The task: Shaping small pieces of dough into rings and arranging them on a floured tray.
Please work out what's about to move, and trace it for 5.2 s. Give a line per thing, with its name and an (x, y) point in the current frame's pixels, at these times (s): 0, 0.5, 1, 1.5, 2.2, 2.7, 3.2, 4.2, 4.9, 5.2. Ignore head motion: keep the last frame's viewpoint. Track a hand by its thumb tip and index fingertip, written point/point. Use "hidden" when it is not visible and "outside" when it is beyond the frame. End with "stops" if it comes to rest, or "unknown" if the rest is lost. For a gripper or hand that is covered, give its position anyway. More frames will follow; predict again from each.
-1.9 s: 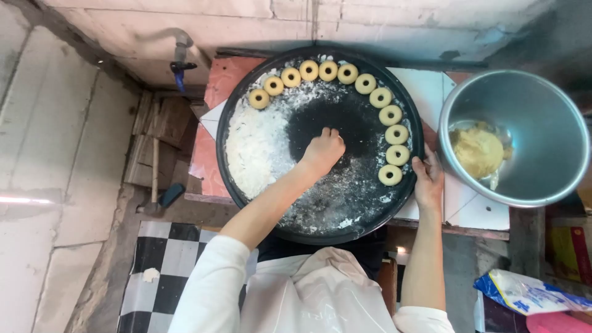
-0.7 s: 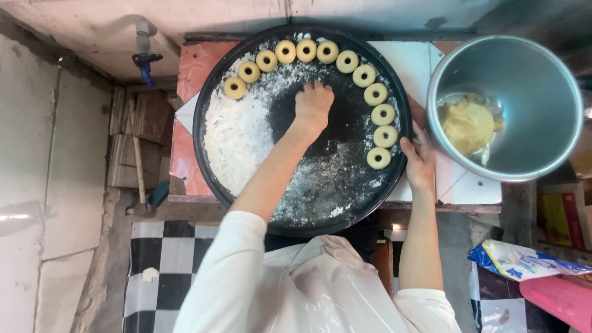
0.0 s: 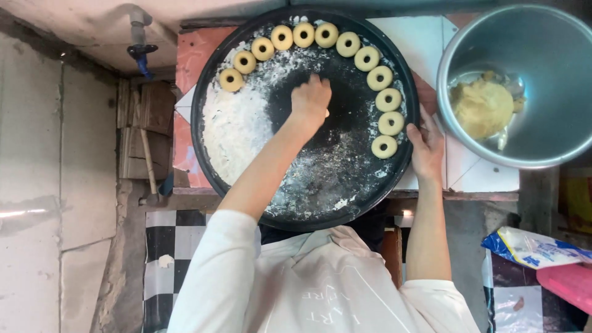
small piece of pale dough: (324, 111) (322, 110) (333, 88) (321, 109) (325, 107) (330, 104) (321, 110) (327, 112) (318, 117) (319, 102)
left hand: (321, 111)/(322, 87) (317, 122)/(319, 108) (334, 90)/(339, 96) (322, 122)/(319, 118) (330, 117)/(327, 114) (335, 109)/(327, 78) (326, 121)/(327, 111) (321, 109)/(323, 99) (320, 119)/(312, 102) (325, 102)/(327, 102)

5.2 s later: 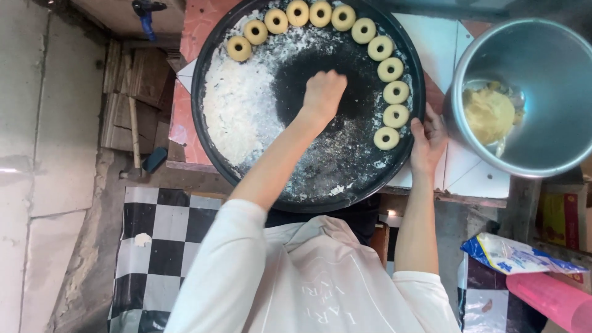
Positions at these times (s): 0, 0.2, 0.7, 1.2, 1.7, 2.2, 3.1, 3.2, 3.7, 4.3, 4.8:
small piece of pale dough: (327, 91) (324, 101) (321, 84) (329, 98) (328, 96) (326, 99) (332, 94) (328, 94) (334, 85) (326, 106) (328, 95)
left hand: (334, 91)/(336, 92) (324, 117)/(320, 106) (333, 90)/(328, 82) (329, 98)/(331, 64) (327, 101)/(326, 97) (329, 103)/(330, 87) (335, 95)/(335, 91) (323, 112)/(325, 95) (335, 92)/(335, 80) (328, 115)/(321, 107) (324, 111)/(324, 94)

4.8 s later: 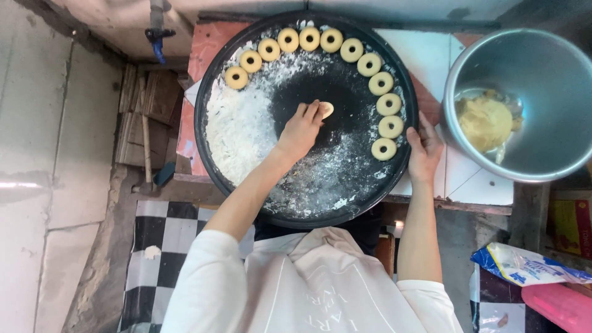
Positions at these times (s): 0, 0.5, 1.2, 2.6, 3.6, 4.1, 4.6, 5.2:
small piece of pale dough: (325, 109) (324, 105) (334, 113) (348, 149) (335, 164) (339, 132) (357, 115) (347, 131)
left hand: (321, 124)/(320, 108) (327, 111)/(333, 104) (332, 112)/(329, 108) (267, 118)/(317, 104) (322, 167)/(344, 122) (266, 131)/(241, 105) (244, 132)/(210, 110) (245, 130)/(214, 110)
right hand: (408, 126)/(418, 107) (408, 126)/(416, 107) (412, 139)/(423, 115) (391, 123)/(351, 148) (354, 120)/(375, 74) (328, 135)/(317, 108) (312, 103)/(328, 74) (305, 119)/(321, 88)

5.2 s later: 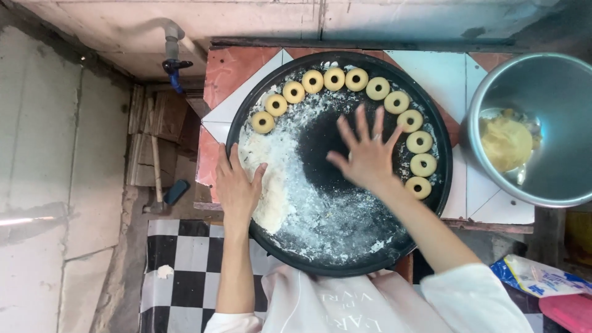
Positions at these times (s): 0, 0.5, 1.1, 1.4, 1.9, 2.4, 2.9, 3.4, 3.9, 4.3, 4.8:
small piece of pale dough: (368, 162) (374, 145) (349, 136) (322, 177) (355, 179) (370, 173) (385, 165) (371, 147) (317, 144) (349, 190) (340, 166)
left hand: (266, 164)/(234, 145) (263, 167)/(233, 148) (258, 170)/(232, 148) (262, 170)/(234, 146) (269, 167)/(241, 142) (273, 168)/(245, 143) (273, 167)/(238, 140) (272, 171)/(240, 143) (267, 171)/(241, 148) (267, 168)/(242, 145) (323, 178)/(315, 154)
right hand: (326, 152)/(339, 119) (330, 130)/(347, 95) (310, 121)/(325, 89) (278, 181)/(285, 146) (312, 179)/(316, 144) (324, 169)/(332, 136) (342, 154)/(350, 123) (328, 137)/(339, 105) (275, 145)/(281, 117) (312, 194)/(307, 160) (401, 157)/(389, 144)

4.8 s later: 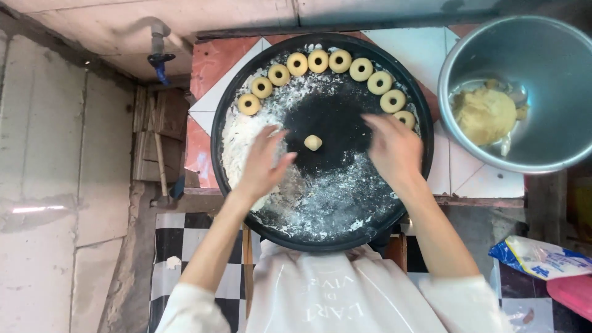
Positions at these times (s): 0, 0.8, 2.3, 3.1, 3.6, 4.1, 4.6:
small piece of pale dough: (313, 142) (315, 167) (314, 132) (306, 165) (293, 156) (289, 151) (290, 141)
left hand: (296, 154)/(288, 132) (355, 193)/(355, 143) (362, 137)/(348, 91) (357, 170)/(327, 128) (312, 146)/(313, 114) (338, 148)/(309, 108) (335, 135)/(308, 93)
right hand: (375, 132)/(360, 119) (420, 144)/(433, 126) (413, 155)/(420, 138) (416, 152)/(426, 138) stops

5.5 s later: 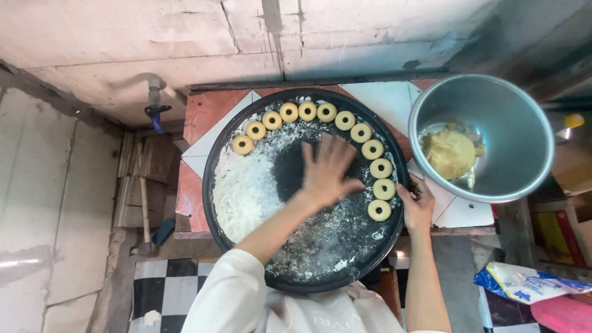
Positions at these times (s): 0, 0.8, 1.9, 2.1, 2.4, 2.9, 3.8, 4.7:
small piece of pale dough: (324, 180) (283, 192) (287, 193) (330, 212) (280, 191) (285, 174) (321, 194) (286, 177)
left hand: (367, 186)/(357, 145) (301, 180)/(297, 153) (313, 178)/(295, 153) (375, 217)/(366, 177) (297, 168)/(287, 151) (309, 153)/(295, 138) (361, 189)/(346, 160) (311, 157)/(296, 131)

